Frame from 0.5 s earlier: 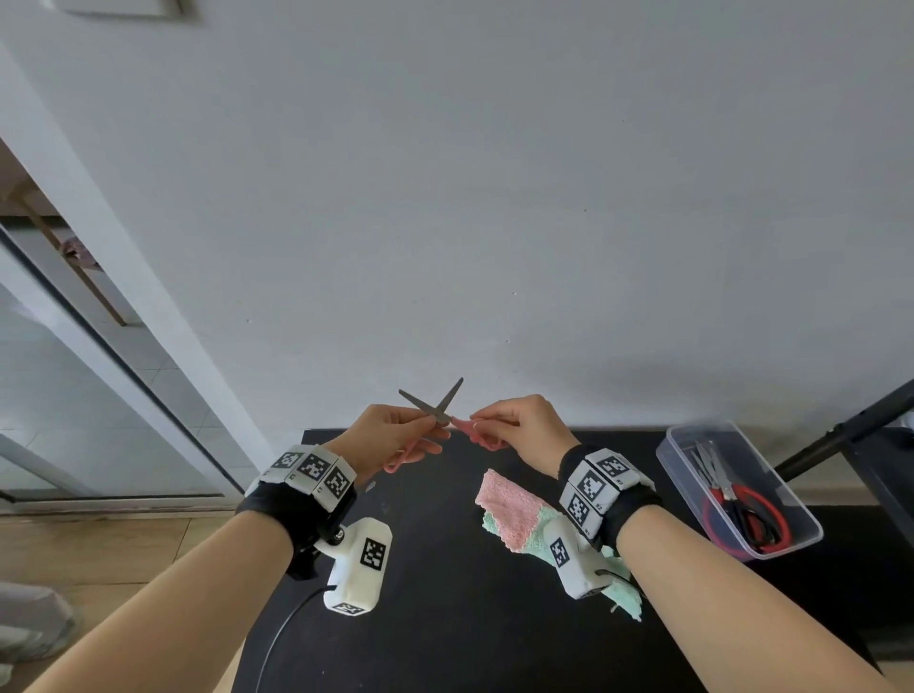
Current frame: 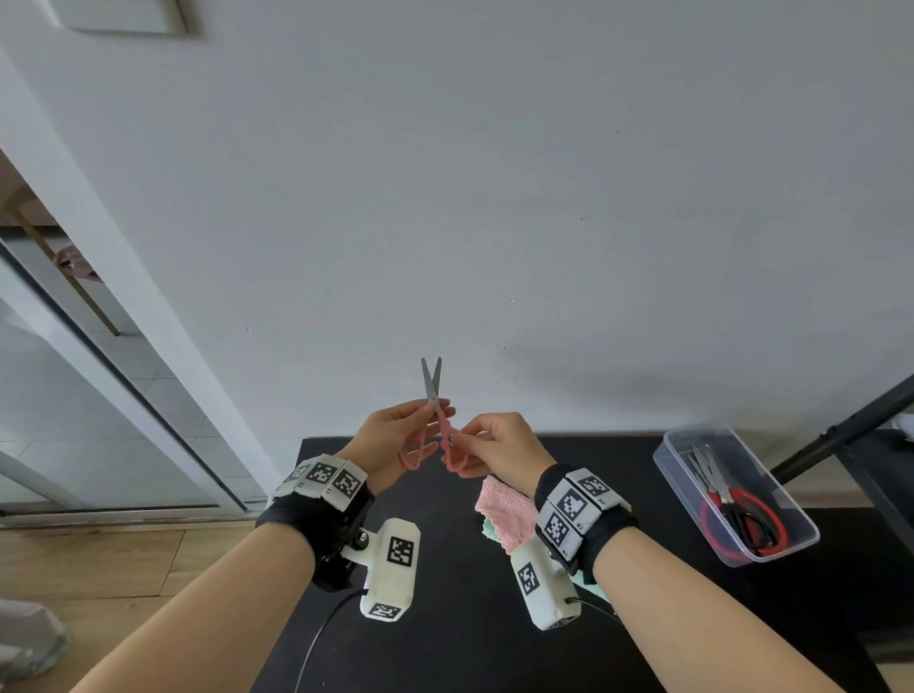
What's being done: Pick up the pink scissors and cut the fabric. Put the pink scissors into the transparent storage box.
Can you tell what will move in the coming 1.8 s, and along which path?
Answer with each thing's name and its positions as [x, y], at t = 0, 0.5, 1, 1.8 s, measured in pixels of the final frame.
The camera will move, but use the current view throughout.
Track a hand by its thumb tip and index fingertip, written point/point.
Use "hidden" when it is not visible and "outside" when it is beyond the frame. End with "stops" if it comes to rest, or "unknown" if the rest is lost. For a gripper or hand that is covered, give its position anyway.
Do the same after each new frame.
pink-handled scissors: [437, 413] [437, 419] [448, 423] [645, 476]
left hand: [433, 409]/[450, 406] [436, 412]/[456, 402] [445, 414]/[462, 408] [596, 484]/[602, 476]
right hand: [452, 435]/[450, 446] [444, 444]/[446, 455] [439, 455]/[451, 446] [646, 496]/[647, 487]

